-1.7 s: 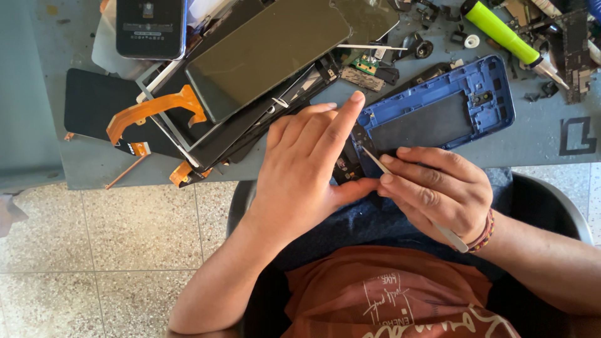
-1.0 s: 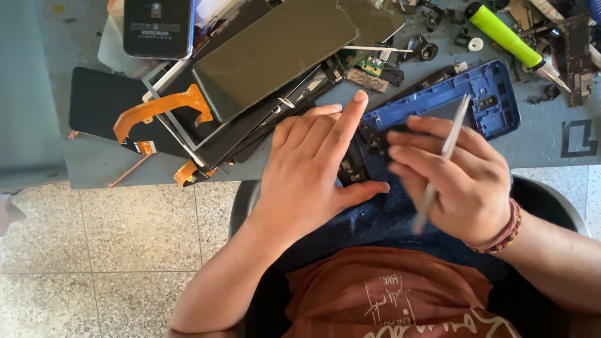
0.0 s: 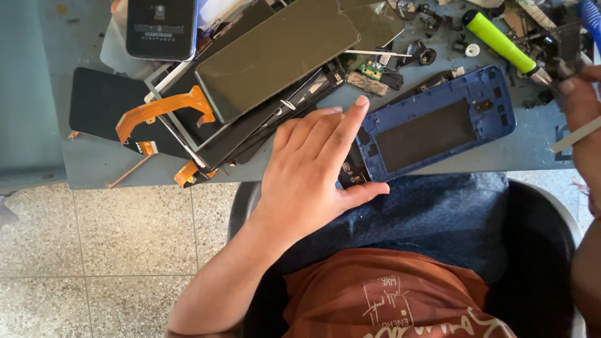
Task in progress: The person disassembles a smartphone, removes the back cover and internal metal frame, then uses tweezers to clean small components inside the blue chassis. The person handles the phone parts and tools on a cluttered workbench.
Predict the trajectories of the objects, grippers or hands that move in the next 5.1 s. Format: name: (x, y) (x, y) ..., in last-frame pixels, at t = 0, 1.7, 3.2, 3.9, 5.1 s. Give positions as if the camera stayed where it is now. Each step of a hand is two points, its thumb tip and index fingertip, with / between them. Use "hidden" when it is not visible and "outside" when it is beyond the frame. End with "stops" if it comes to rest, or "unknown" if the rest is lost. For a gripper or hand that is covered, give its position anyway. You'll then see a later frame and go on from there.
metal tweezers: (580, 134) hidden (465, 214) (494, 212) (501, 183)
blue phone chassis: (434, 125) (428, 128) (436, 123) (426, 127) (406, 137)
left hand: (383, 192)/(361, 99) (378, 190)/(352, 100) (381, 188)/(368, 113) (370, 186)/(357, 110) (408, 179)/(405, 118)
right hand: (568, 93)/(569, 86) outside (411, 191)/(430, 193) (449, 186)/(474, 191) (453, 158)/(478, 161)

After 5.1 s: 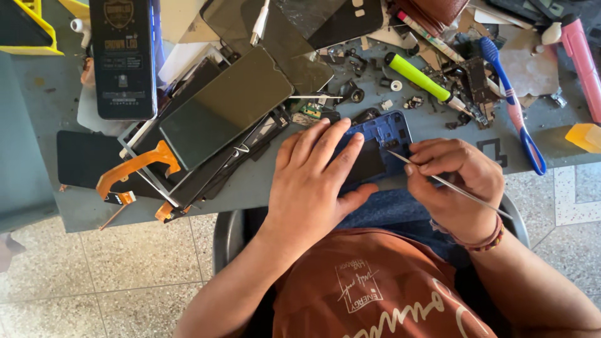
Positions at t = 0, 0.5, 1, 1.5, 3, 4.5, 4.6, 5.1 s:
metal tweezers: (449, 185) (431, 189) (434, 189) (455, 190) (456, 86) stops
blue and pink toothbrush: (514, 105) (514, 105) (514, 105) (514, 105) (514, 105) (446, 181) (457, 174) (499, 153)
right hand: (408, 166)/(427, 168) (398, 166)/(417, 174) (400, 167)/(420, 174) (420, 163)/(441, 172) (482, 88)/(505, 75) (468, 194)/(454, 169) (463, 198)/(449, 175) (499, 170)/(505, 151)

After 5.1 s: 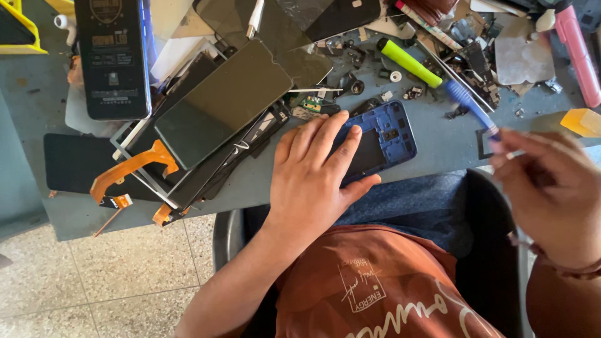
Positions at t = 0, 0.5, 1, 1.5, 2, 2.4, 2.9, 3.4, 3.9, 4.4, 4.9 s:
metal tweezers: (457, 76) (457, 76) (455, 78) (455, 76) (458, 82) (523, 63) (447, 178) (441, 182) (434, 174) (441, 175) (438, 177)
blue and pink toothbrush: (499, 141) (529, 80) stops
right hand: (496, 159)/(500, 140) (528, 109)/(533, 101) (467, 106)/(478, 87) (467, 104)/(477, 85) (476, 113)/(484, 87) (508, 105)/(513, 98) (417, 157)/(433, 162) (415, 157)/(432, 165) (411, 156)/(427, 161) stops

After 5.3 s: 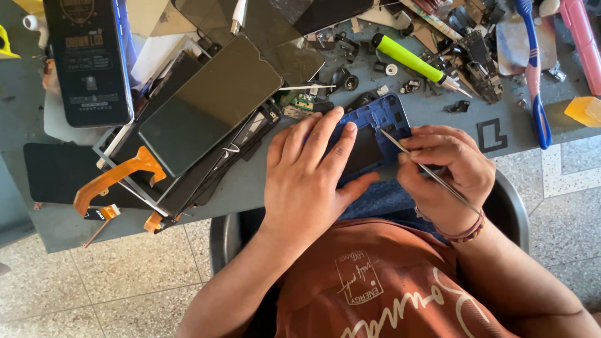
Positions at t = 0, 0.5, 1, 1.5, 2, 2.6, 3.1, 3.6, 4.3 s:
metal tweezers: (432, 174) (441, 170) (436, 172) (430, 174) (427, 174) (423, 172) (422, 172) (417, 175) (429, 173)

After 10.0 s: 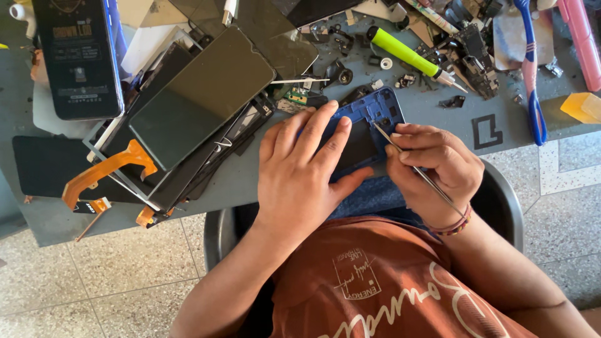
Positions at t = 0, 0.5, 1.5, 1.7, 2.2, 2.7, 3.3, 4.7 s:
metal tweezers: (420, 171) (420, 170) (418, 169) (422, 172) (421, 169) (423, 170) (441, 209) (438, 184)
left hand: (363, 173)/(344, 121) (365, 170)/(345, 120) (365, 171)/(346, 121) (365, 171)/(346, 121) (365, 172)/(346, 122) (368, 171)/(346, 120) (361, 192)/(359, 177) (334, 182)/(308, 134)
right hand: (387, 146)/(410, 156) (395, 139)/(414, 153) (392, 142)/(411, 155) (392, 144)/(414, 156) (393, 142)/(412, 154) (389, 146)/(412, 156) (398, 204)/(421, 202) (400, 174)/(413, 168)

